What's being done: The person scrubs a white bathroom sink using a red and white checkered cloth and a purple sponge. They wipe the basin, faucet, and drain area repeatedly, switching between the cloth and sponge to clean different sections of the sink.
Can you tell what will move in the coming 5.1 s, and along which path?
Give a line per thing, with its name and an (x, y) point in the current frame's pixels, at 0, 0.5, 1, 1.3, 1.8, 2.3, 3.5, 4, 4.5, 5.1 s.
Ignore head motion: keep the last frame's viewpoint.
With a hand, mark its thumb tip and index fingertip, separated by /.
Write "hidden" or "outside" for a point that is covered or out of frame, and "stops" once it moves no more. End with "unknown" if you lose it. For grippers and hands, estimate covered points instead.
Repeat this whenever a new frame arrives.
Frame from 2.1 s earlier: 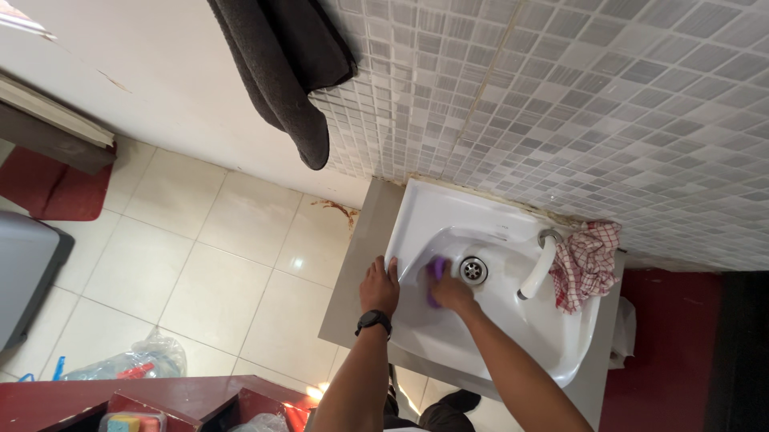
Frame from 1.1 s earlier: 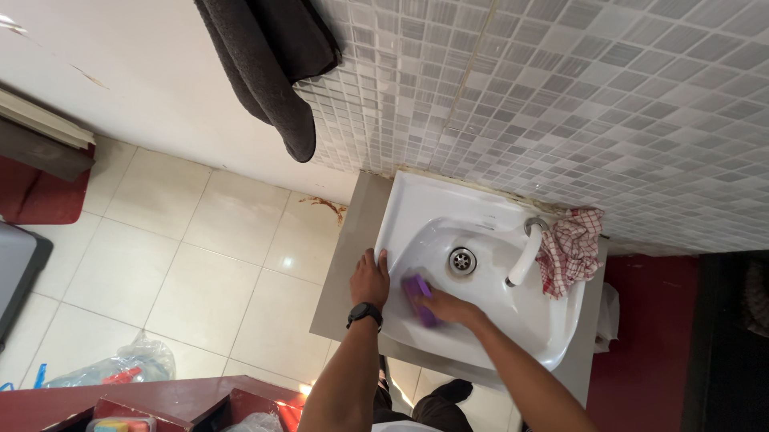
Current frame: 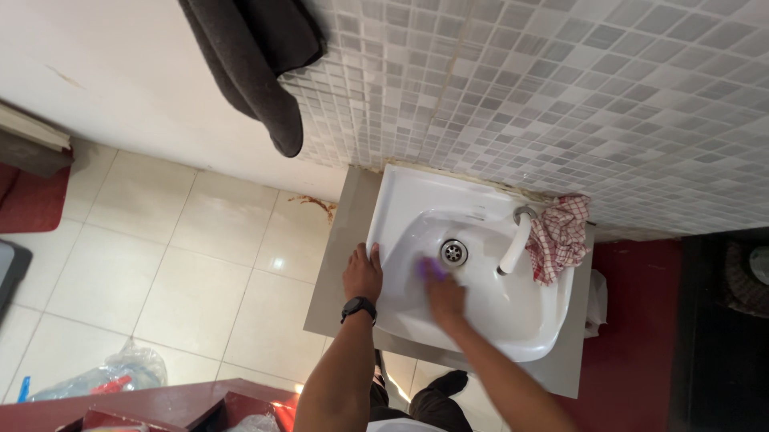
purple scrub brush: (431, 271) (476, 261) (479, 258) (414, 272) (453, 249) (486, 253) (484, 313) (443, 325) (405, 306) (429, 283)
right hand: (431, 282)/(429, 257) (472, 275)/(468, 251) (474, 276)/(470, 248) (422, 284)/(421, 256) (453, 268)/(456, 235) (472, 269)/(477, 239) (476, 322)/(475, 302) (451, 332)/(445, 312) (413, 324)/(412, 299) (430, 302)/(432, 274)

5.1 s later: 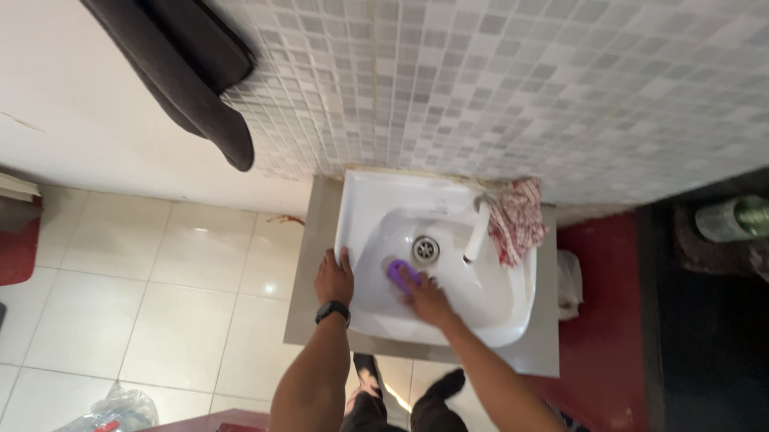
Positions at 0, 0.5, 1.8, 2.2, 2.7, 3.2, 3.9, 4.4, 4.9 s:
purple scrub brush: (404, 276) (448, 258) (424, 247) (440, 268) (387, 282) (390, 264) (381, 281) (396, 254) (435, 261)
right hand: (407, 294)/(405, 267) (442, 276)/(444, 252) (422, 265)/(425, 237) (438, 284)/(438, 255) (395, 299)/(389, 270) (396, 274)/(395, 246) (398, 298)/(387, 273) (402, 271)/(399, 243) (431, 276)/(432, 247)

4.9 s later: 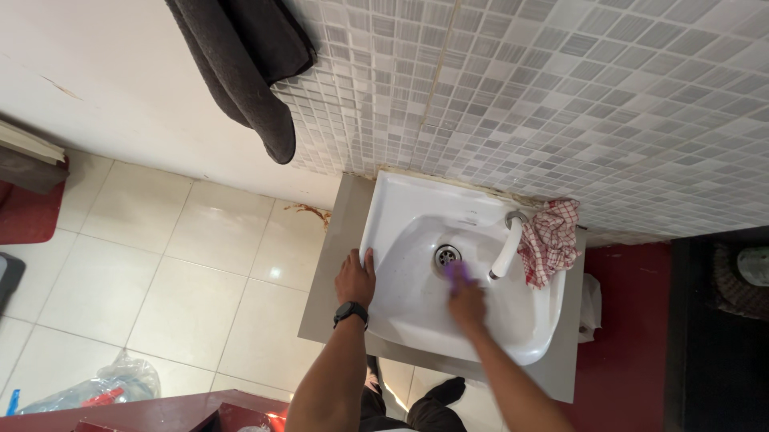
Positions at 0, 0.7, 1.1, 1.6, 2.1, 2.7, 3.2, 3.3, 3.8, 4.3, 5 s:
purple scrub brush: (457, 275) (425, 273) (479, 265) (448, 282) (404, 291) (400, 300) (483, 305) (481, 303) (480, 310) (476, 313) (414, 293)
right hand: (451, 290)/(455, 260) (424, 289)/(426, 259) (472, 283)/(473, 254) (451, 302)/(444, 272) (416, 306)/(408, 272) (410, 321)/(404, 287) (477, 325)/(491, 295) (476, 323)/(492, 294) (476, 323)/(488, 307) (472, 324)/(484, 308) (422, 306)/(423, 287)

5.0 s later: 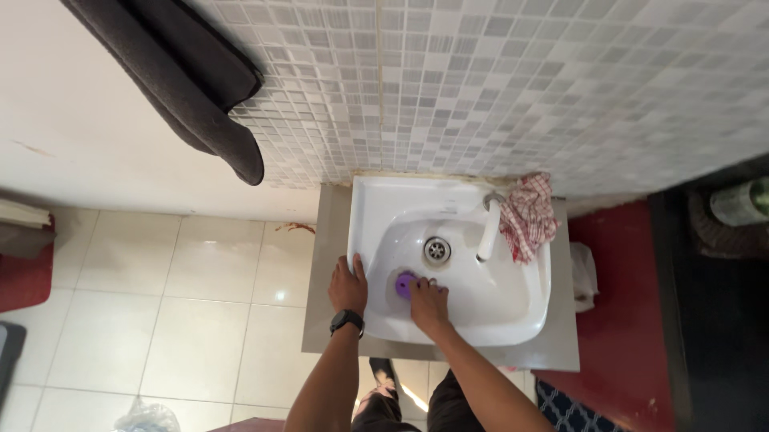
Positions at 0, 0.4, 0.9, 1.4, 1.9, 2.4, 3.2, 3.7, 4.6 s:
purple scrub brush: (408, 286) (456, 247) (460, 250) (434, 276) (397, 289) (394, 267) (432, 274) (396, 286) (459, 251)
right hand: (418, 298)/(416, 279) (455, 267)/(457, 238) (453, 267)/(448, 240) (443, 290)/(425, 266) (413, 300)/(399, 269) (401, 280)/(401, 248) (437, 293)/(424, 264) (411, 298)/(398, 271) (457, 273)/(452, 240)

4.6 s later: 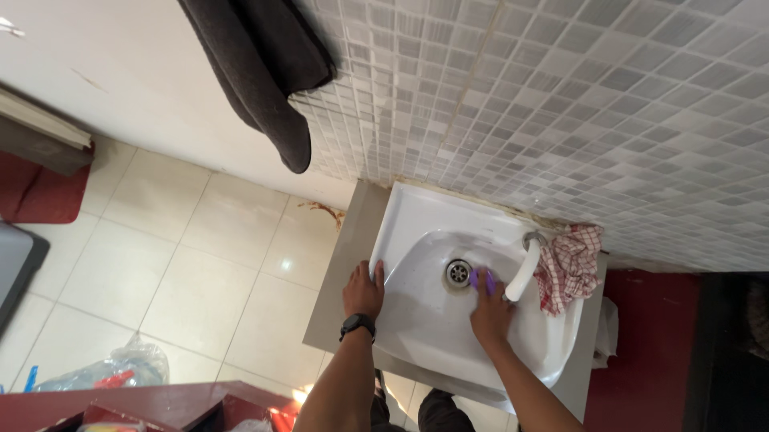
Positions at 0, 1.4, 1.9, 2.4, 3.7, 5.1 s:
purple scrub brush: (483, 282) (438, 289) (480, 281) (474, 313) (429, 269) (493, 290)
right hand: (476, 304)/(479, 269) (440, 303)/(448, 271) (472, 301)/(478, 270) (471, 328)/(466, 300) (420, 269)/(438, 253) (479, 306)/(483, 277)

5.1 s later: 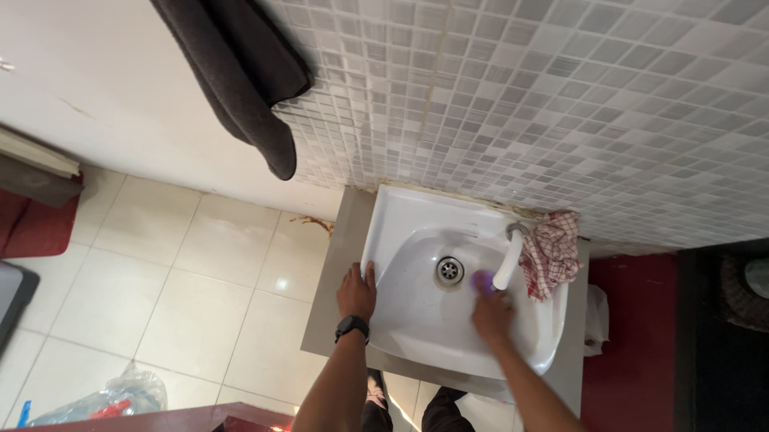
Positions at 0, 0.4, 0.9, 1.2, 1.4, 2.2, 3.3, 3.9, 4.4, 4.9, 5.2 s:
purple scrub brush: (484, 284) (407, 288) (442, 266) (485, 280) (460, 288) (407, 298) (431, 295) (449, 267) (469, 290) (472, 297) (400, 293)
right hand: (472, 301)/(475, 273) (410, 303)/(407, 273) (432, 280)/(438, 250) (466, 295)/(465, 268) (454, 301)/(460, 275) (411, 309)/(414, 281) (433, 311)/(434, 279) (443, 281)/(444, 253) (464, 305)/(465, 276) (461, 311)/(466, 287) (406, 309)/(409, 285)

